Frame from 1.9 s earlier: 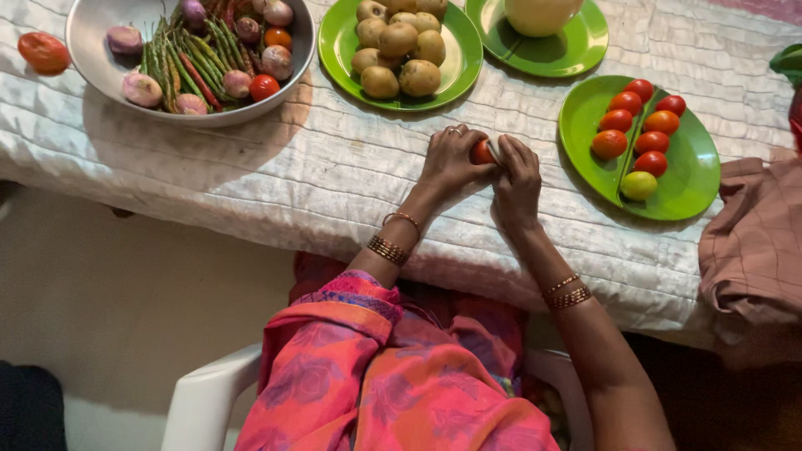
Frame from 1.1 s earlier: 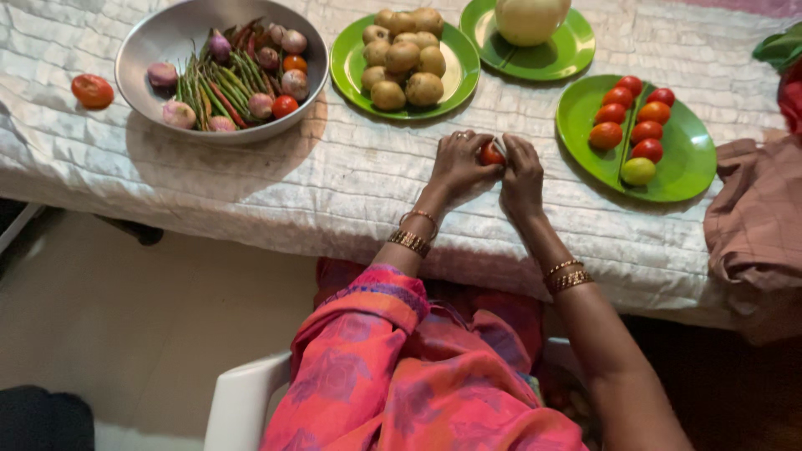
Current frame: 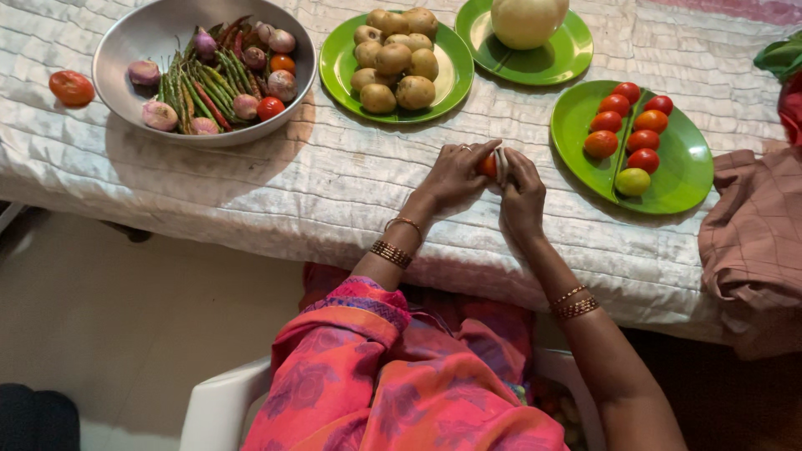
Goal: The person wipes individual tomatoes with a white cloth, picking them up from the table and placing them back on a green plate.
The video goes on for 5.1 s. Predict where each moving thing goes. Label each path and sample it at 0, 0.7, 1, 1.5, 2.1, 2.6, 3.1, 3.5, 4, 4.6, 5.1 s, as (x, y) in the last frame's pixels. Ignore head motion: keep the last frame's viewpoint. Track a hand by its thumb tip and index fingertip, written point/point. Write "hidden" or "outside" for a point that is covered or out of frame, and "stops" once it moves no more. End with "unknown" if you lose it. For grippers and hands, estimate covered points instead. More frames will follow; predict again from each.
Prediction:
left hand: (489, 180)/(502, 136) (491, 185)/(498, 135) (491, 193)/(491, 152) (499, 190)/(493, 148) (489, 175)/(492, 146) (495, 176)/(493, 139) (486, 186)/(484, 150) (497, 186)/(493, 155) (502, 187)/(491, 152) (489, 189)/(487, 161) (499, 185)/(490, 147)
right hand: (505, 178)/(503, 150) (504, 174)/(503, 148) (478, 181)/(488, 159) (498, 174)/(499, 146) (470, 185)/(469, 165) (500, 170)/(499, 147) (470, 187)/(468, 167) (502, 166)/(502, 146) (507, 174)/(506, 146) (472, 182)/(476, 161) (498, 167)/(498, 145)

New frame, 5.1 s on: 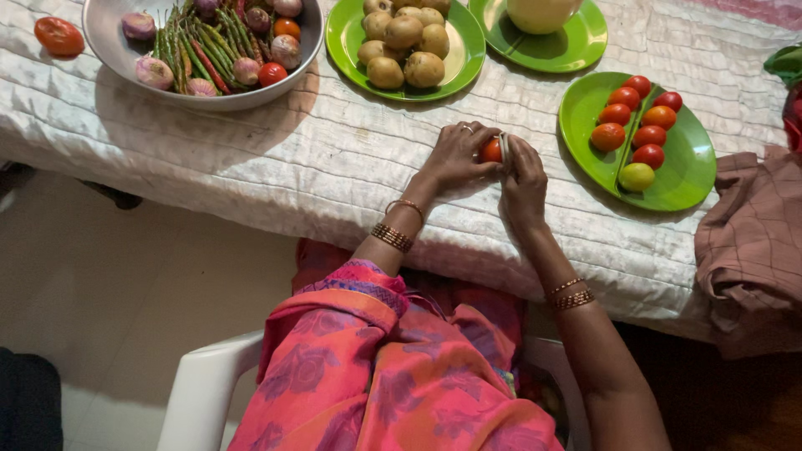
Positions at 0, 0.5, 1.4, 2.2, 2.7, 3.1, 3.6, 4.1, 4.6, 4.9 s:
small red tomato: (493, 150) (491, 151) (488, 152) (492, 152) (492, 144) (492, 139) (492, 132) (498, 157) stops
left hand: (505, 176)/(499, 135) (490, 166)/(493, 133) (500, 183)/(499, 140) (503, 177)/(499, 141) (488, 180)/(496, 143) (495, 181)/(497, 140) (497, 144)/(494, 119) (495, 173)/(503, 145) (492, 155)/(498, 137) (492, 150)/(504, 138)
right hand: (505, 157)/(507, 135) (483, 175)/(480, 155) (489, 167)/(501, 138) (505, 164)/(509, 139) (487, 170)/(490, 150) (483, 173)/(493, 142) (509, 166)/(508, 138) stops

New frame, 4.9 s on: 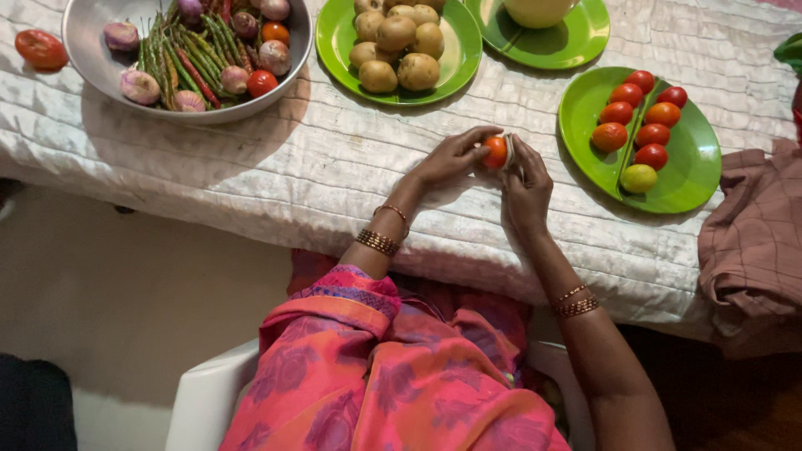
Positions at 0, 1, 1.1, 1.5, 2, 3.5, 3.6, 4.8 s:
left hand: (490, 151)/(503, 137) (500, 160)/(491, 140) (502, 168)/(495, 145) (500, 179)/(493, 142) (489, 177)/(485, 137) (496, 181)/(488, 134) (495, 180)/(489, 134) (497, 173)/(498, 133)
right hand: (505, 169)/(510, 136) (504, 173)/(507, 143) (503, 174)/(507, 141) (504, 172)/(505, 142) (475, 183)/(485, 160) (481, 173)/(490, 145) (486, 172)/(495, 142) (487, 172)/(496, 143)

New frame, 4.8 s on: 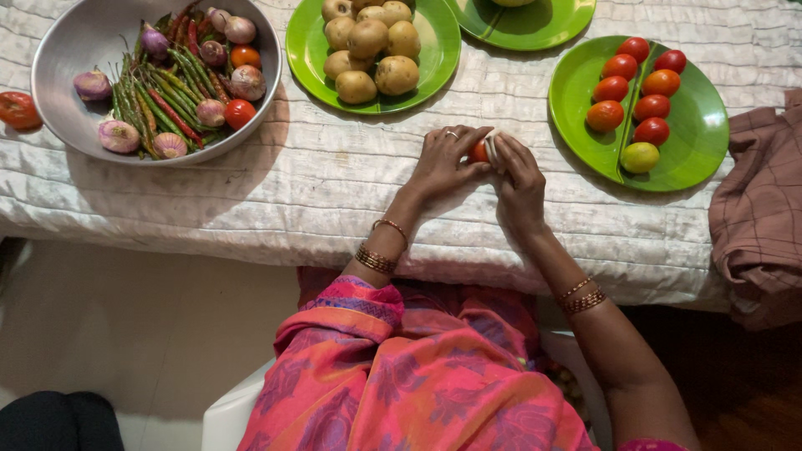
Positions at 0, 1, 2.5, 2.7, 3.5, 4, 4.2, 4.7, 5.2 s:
left hand: (495, 171)/(492, 127) (494, 175)/(481, 133) (482, 182)/(487, 132) (489, 176)/(487, 128) (481, 177)/(483, 130) (496, 174)/(482, 131) (496, 175)/(483, 131) (479, 179)/(484, 129) (493, 176)/(486, 128)
right hand: (485, 169)/(491, 138) (492, 164)/(491, 137) (470, 186)/(467, 167) (468, 177)/(476, 156) (471, 186)/(468, 166) (486, 170)/(493, 139) (486, 171)/(492, 139) (472, 182)/(470, 163) (484, 169)/(491, 138)

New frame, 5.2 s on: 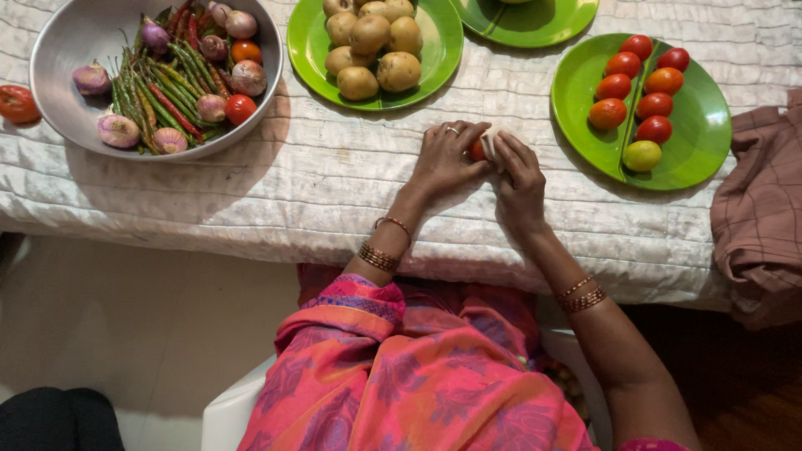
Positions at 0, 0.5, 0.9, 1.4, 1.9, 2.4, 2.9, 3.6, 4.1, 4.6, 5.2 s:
right hand: (486, 167)/(493, 136) (473, 183)/(472, 162) (487, 168)/(492, 139) (476, 175)/(482, 153) (476, 172)/(483, 146) (482, 172)/(488, 141) (471, 175)/(479, 150) (472, 179)/(474, 158) (486, 167)/(490, 138) (478, 173)/(487, 146) (495, 161)/(494, 136)

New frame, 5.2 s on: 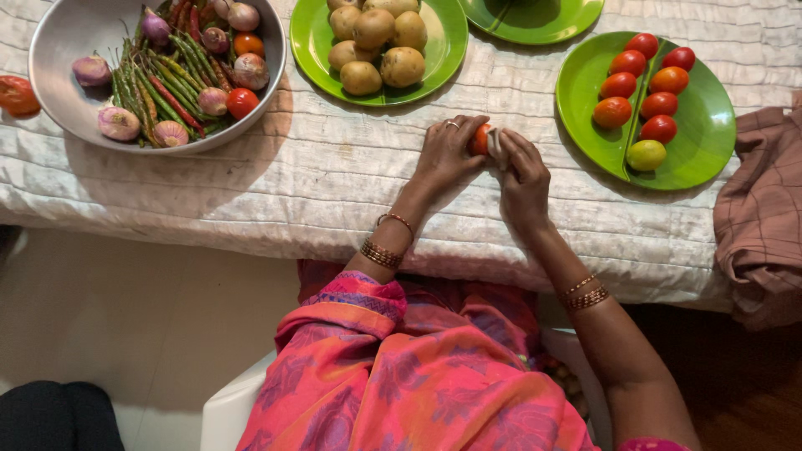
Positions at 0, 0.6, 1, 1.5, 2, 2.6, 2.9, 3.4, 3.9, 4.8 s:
small red tomato: (481, 139) (484, 127) (480, 138) (479, 142) (481, 142) (484, 142) (490, 132) (487, 141) (497, 130) (493, 136)
right hand: (498, 157)/(498, 132) (474, 178)/(475, 156) (485, 163)/(491, 136) (497, 171)/(498, 130) (470, 184)/(473, 161) (495, 168)/(501, 135) (475, 181)/(479, 158) (489, 168)/(501, 134) (475, 177)/(480, 155) (475, 179)/(481, 158)

